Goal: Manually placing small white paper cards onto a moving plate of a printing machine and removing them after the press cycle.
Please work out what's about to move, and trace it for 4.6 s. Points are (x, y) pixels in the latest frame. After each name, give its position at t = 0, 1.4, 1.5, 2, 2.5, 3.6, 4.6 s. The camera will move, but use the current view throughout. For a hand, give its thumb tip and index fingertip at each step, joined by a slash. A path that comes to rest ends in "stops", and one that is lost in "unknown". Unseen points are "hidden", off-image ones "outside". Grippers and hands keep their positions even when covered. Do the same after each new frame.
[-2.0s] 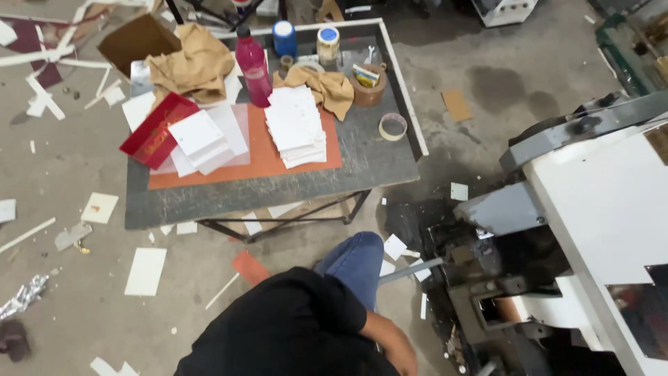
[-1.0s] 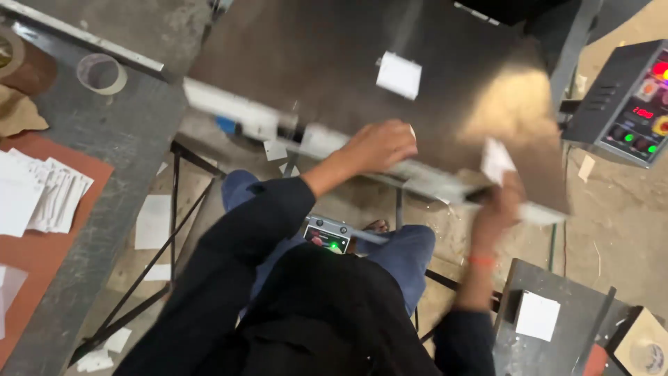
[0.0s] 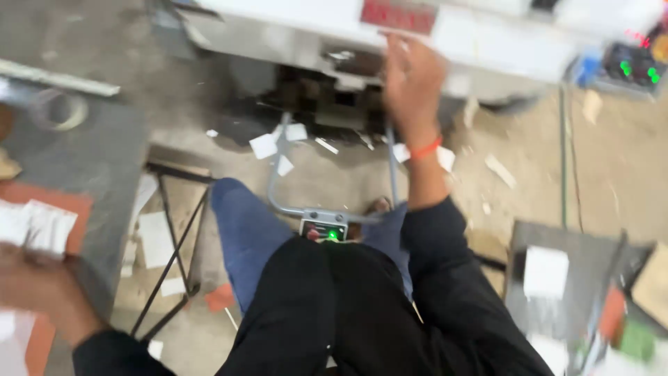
small white paper card: hidden outside outside (269, 191) outside hidden hidden
small white paper card: (546, 272) (603, 236) (548, 175) (333, 111) hidden hidden (236, 202)
small white paper card: hidden hidden hidden (538, 278) (538, 278) (574, 247) (340, 102)
left hand: (53, 259)/(40, 257) (352, 188)/(350, 185) (377, 169)/(372, 164) (266, 214)/(271, 196) (35, 306)/(20, 291) (288, 183)/(292, 183) (247, 217)/(248, 206)
right hand: (381, 61)/(385, 54) (585, 259)/(587, 239) (545, 201)/(547, 184) (353, 126)/(342, 112) (358, 11)/outside (552, 256)/(557, 261) (353, 118)/(342, 104)

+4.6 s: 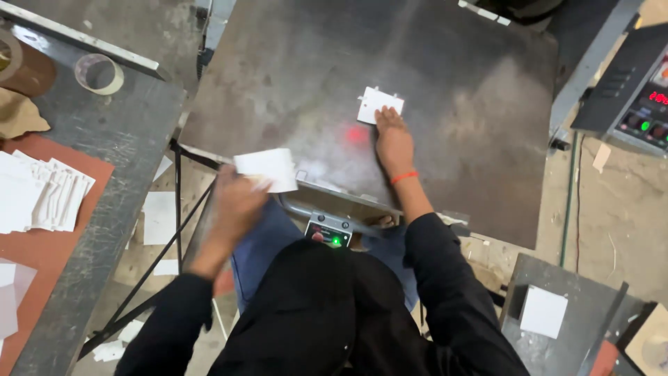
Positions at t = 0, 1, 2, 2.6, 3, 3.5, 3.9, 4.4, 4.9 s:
small white paper card: (380, 107) hidden (421, 67) (215, 166) outside hidden hidden hidden hidden
small white paper card: (544, 311) (586, 305) (576, 239) (386, 103) hidden hidden hidden hidden (361, 169)
small white paper card: hidden hidden hidden (549, 325) (549, 325) (581, 297) (575, 313) (611, 309) (384, 127)
left hand: (262, 194)/(266, 184) (329, 223)/(339, 214) (398, 173)/(402, 170) (202, 188)/(202, 182) (22, 239)/(17, 227) (317, 223)/(324, 209) (328, 191)/(330, 187) (372, 181)/(377, 178) (347, 213)/(359, 179)
right hand: (385, 127)/(379, 111) (537, 274)/(547, 275) (558, 263)/(563, 251) (388, 122)/(383, 109) (429, 33)/(434, 28) (543, 290)/(563, 297) (556, 319)/(564, 326) (590, 323)/(593, 307) (387, 148)/(382, 130)

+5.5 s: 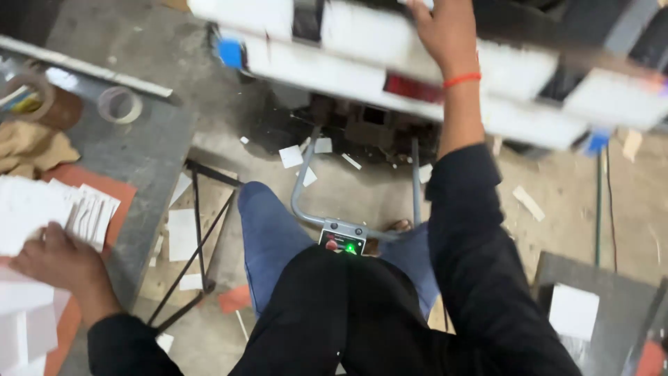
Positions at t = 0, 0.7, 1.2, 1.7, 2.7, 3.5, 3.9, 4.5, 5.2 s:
small white paper card: (573, 311) (597, 275) (588, 288) (526, 170) hidden hidden hidden (369, 149) (50, 223)
small white paper card: hidden hidden hidden (577, 299) (577, 299) (599, 276) outside (392, 102) hidden
left hand: (61, 246)/(63, 241) (341, 209)/(347, 201) (328, 189)/(329, 186) (418, 159)/(419, 147) (78, 230)/(61, 232) (344, 196)/(344, 191) (351, 188)/(356, 183) (357, 197)/(367, 163) (71, 251)/(60, 250)
right hand: (408, 9)/(419, 6) (560, 277)/(581, 281) (558, 289)/(575, 295) (527, 192)/(530, 178) unknown

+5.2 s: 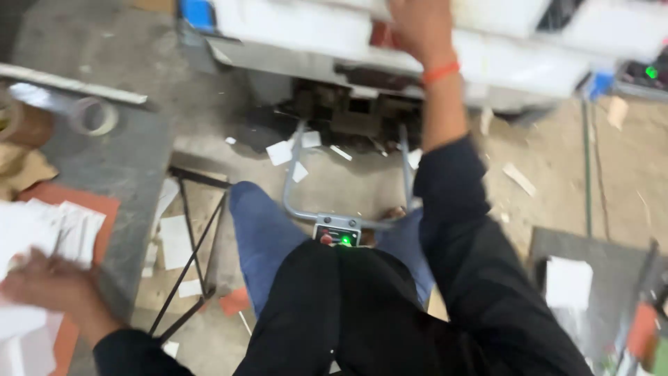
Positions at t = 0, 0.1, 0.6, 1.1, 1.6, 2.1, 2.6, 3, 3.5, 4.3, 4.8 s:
small white paper card: hidden hidden hidden hidden (384, 61) (206, 184) hidden hidden hidden hidden hidden
small white paper card: (569, 283) (569, 283) (584, 248) (575, 274) (500, 126) (357, 86) hidden hidden hidden (382, 109) (73, 202)
small white paper card: hidden hidden hidden hidden (559, 277) (559, 277) (559, 277) (592, 248) (584, 255) (423, 121) (380, 71)
left hand: (51, 265)/(40, 265) (63, 251)/(33, 246) (334, 194)/(337, 183) (331, 192)/(333, 186) (403, 112)/(403, 99) (204, 209)/(209, 193) (60, 252)/(40, 241) (323, 216)/(320, 215) (316, 195)/(316, 190) (386, 154)/(380, 124) (97, 231)/(89, 219)

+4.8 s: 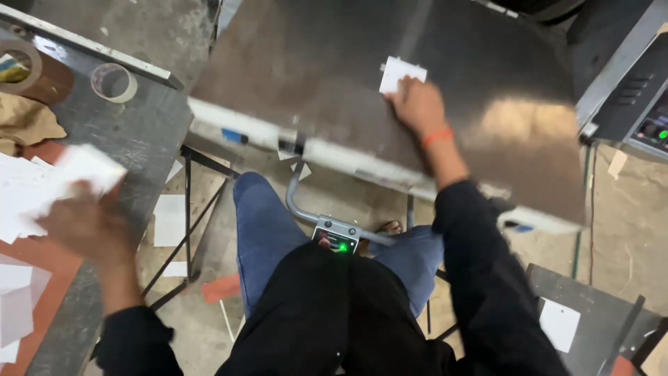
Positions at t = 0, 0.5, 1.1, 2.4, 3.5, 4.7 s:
small white paper card: (402, 78) hidden hidden (230, 167) hidden hidden
small white paper card: (558, 325) (558, 325) (584, 293) (384, 96) hidden (370, 147)
small white paper card: hidden hidden hidden (557, 302) (572, 280) (390, 113)
right hand: (390, 92)/(401, 82) (476, 149)/(480, 141) (574, 295)/(576, 308) (386, 116)/(383, 100) (549, 277)/(568, 294) (393, 135)/(387, 118)

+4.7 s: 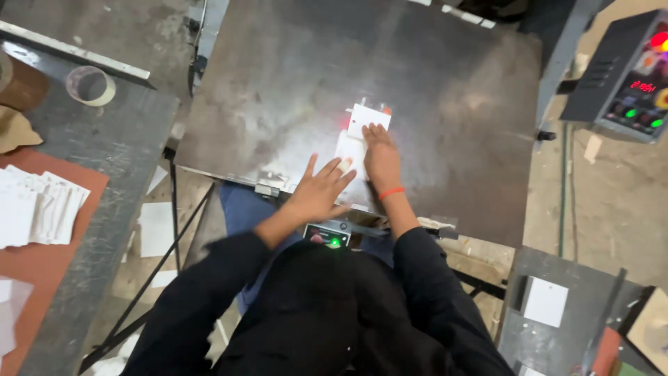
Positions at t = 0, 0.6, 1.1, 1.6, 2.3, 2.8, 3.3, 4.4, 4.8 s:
small white paper card: (350, 155) outside hidden hidden hidden hidden hidden hidden hidden
small white paper card: (369, 122) (388, 27) hidden hidden (383, 91) (204, 187) outside hidden hidden
small white paper card: (546, 302) (546, 302) (572, 276) (566, 294) (470, 145) (362, 108) hidden hidden (387, 76)
small white paper card: hidden hidden hidden hidden (541, 310) (541, 310) (541, 310) (547, 301) (518, 177)
left hand: (343, 204)/(350, 170) (18, 259)/(15, 247) (230, 203)/(237, 193) (309, 203)/(309, 200) (398, 148)/(400, 139) (203, 210)/(207, 202) (32, 250)/(25, 236) (297, 195)/(300, 192) (388, 153)/(397, 142)
right hand: (373, 143)/(367, 127) (378, 51)/(394, 41) (542, 260)/(557, 268) (554, 300)/(554, 309) (463, 177)/(464, 167) (370, 127)/(362, 112) unknown

